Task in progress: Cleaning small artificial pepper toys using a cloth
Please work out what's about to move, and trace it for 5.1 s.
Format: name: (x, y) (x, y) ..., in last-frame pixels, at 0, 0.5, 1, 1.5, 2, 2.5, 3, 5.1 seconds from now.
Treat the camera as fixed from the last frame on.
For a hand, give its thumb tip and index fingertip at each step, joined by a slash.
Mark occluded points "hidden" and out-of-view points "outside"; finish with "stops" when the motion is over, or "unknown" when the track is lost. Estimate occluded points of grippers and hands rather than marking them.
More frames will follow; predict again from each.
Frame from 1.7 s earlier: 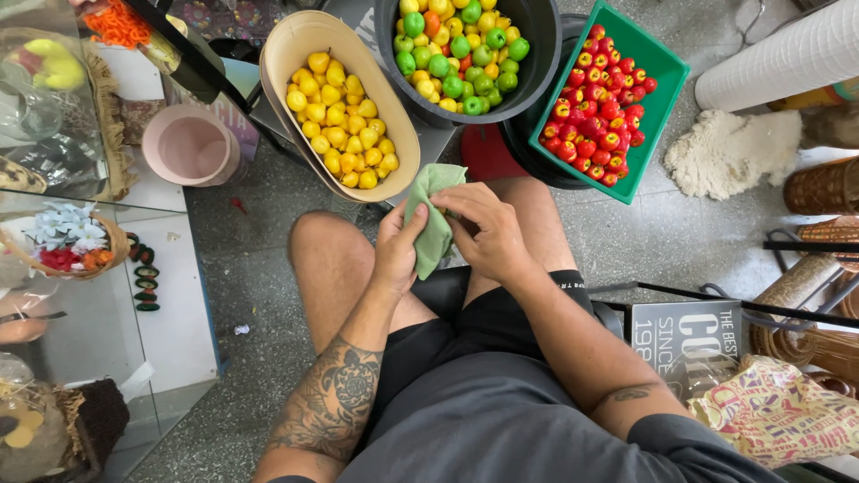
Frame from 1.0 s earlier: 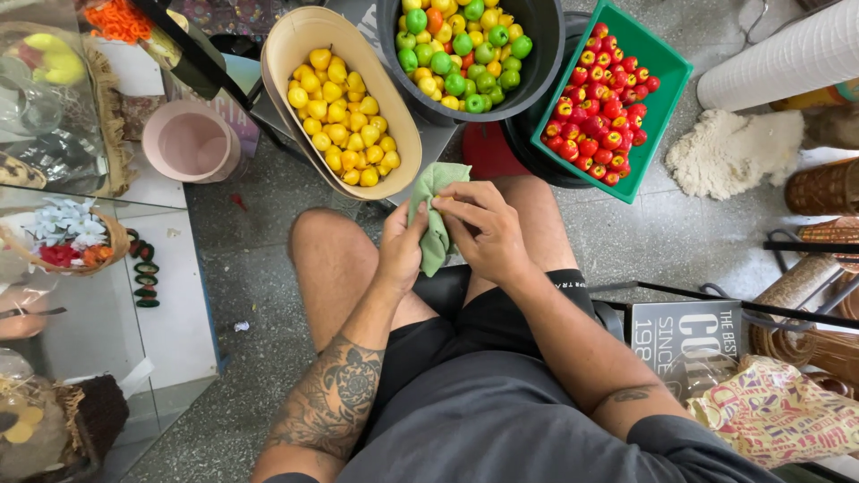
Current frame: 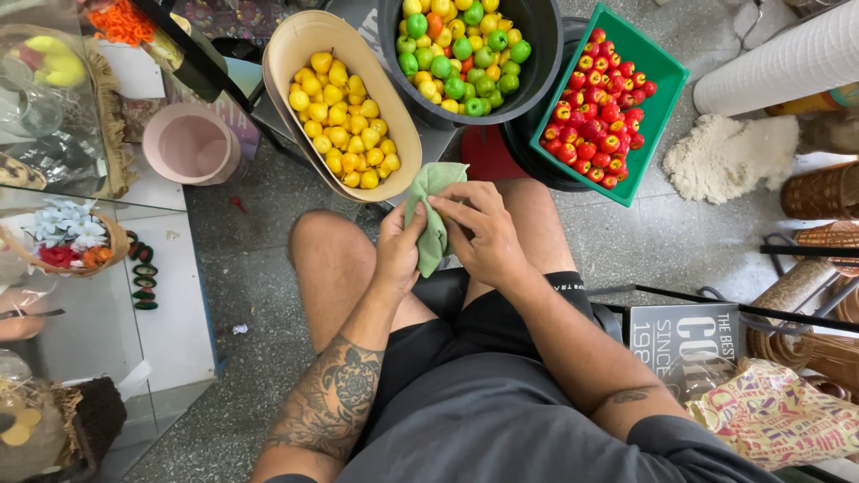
right hand: (447, 214)/(430, 199) (445, 214)/(429, 198) (441, 214)/(426, 195) (447, 209)/(427, 199) (443, 212)/(432, 200) (444, 216)/(428, 200) (441, 214)/(427, 197) (466, 47)/(472, 34)

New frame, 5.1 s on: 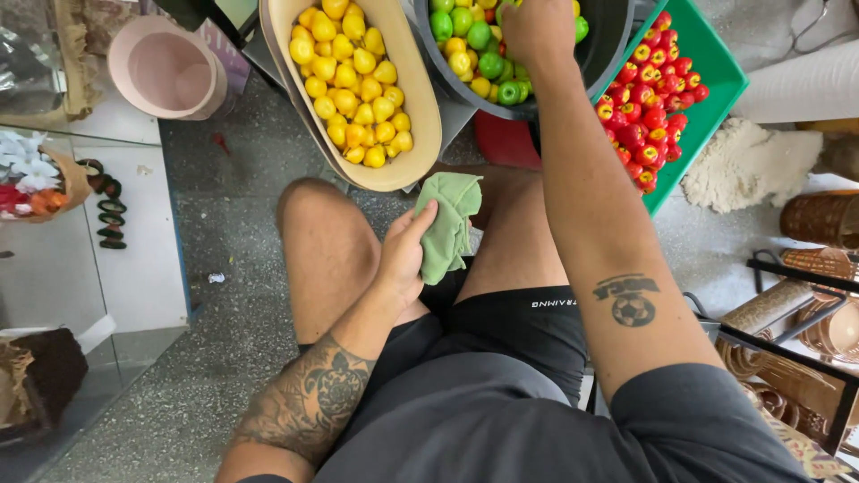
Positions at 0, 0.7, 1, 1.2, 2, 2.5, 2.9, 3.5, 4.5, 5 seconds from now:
light green cloth: (448, 225) (439, 214) (454, 217) (455, 212) (475, 213) (473, 211) (473, 216) stops
small yellow toy pepper: hidden (508, 48) (473, 212) (477, 230) (488, 220) (491, 220) (491, 220) (490, 217) (488, 226) (485, 217)
left hand: (435, 203)/(450, 201) (425, 187)/(447, 190) (446, 194)/(457, 196) (451, 192)/(458, 196) (468, 193)/(482, 196) (468, 195)/(480, 194) (470, 200)/(482, 197) (472, 202)/(478, 200) stops
right hand: (513, 3)/outside (501, 73)/(515, 32) (475, 221)/(466, 202) (469, 236)/(465, 222) (490, 232)/(485, 207) (490, 227)/(481, 211) (489, 226)/(487, 216) (486, 227)/(493, 225) (486, 228)/(481, 212) (489, 225)/(479, 208)

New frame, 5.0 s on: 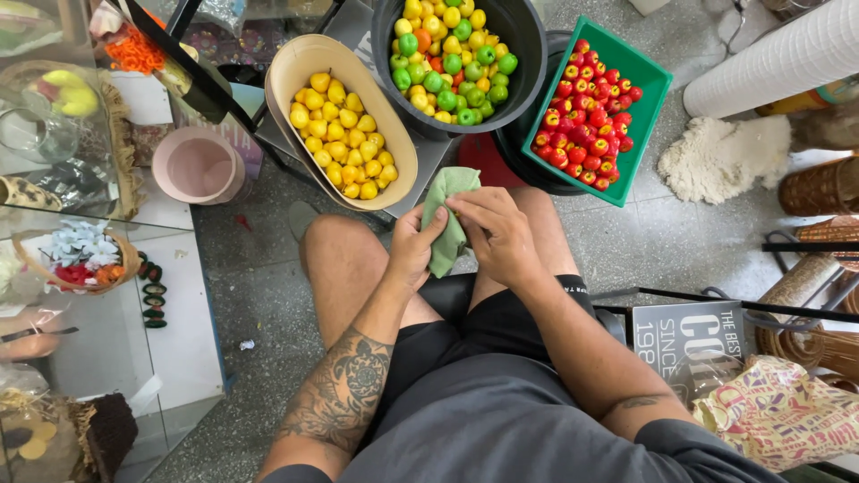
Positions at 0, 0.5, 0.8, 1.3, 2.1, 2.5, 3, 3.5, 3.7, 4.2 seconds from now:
light green cloth: (448, 220) (448, 220) (448, 221) (447, 220) (438, 217) (435, 217) stops
left hand: (446, 205)/(450, 205) (444, 206)/(450, 204) (443, 206)/(451, 202) (444, 205)/(448, 203) (435, 203)/(439, 209) (431, 205)/(433, 212) (429, 204)/(431, 213) (430, 205)/(431, 211) stops

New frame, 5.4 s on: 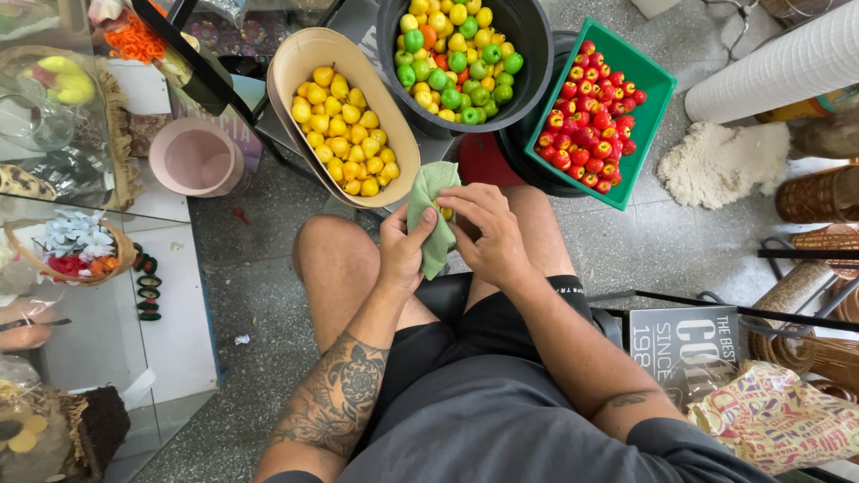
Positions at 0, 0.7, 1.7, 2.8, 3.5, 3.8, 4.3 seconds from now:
light green cloth: (432, 217) (432, 215) (431, 216) (431, 216) (440, 240) stops
small yellow toy pepper: (446, 212) (445, 210) (446, 212) (446, 211) (406, 176) hidden hidden
left hand: (435, 204)/(433, 207) (433, 204)/(431, 207) (433, 203)/(430, 207) (433, 204)/(426, 203) (438, 210)/(439, 217) (435, 214)/(437, 226) (436, 216)/(444, 220)
right hand: (447, 217)/(438, 200) (447, 214)/(436, 200) (448, 216)/(435, 199) (447, 217)/(439, 205) (405, 185)/(409, 151) (343, 117)/(335, 96) (417, 122)/(415, 114)

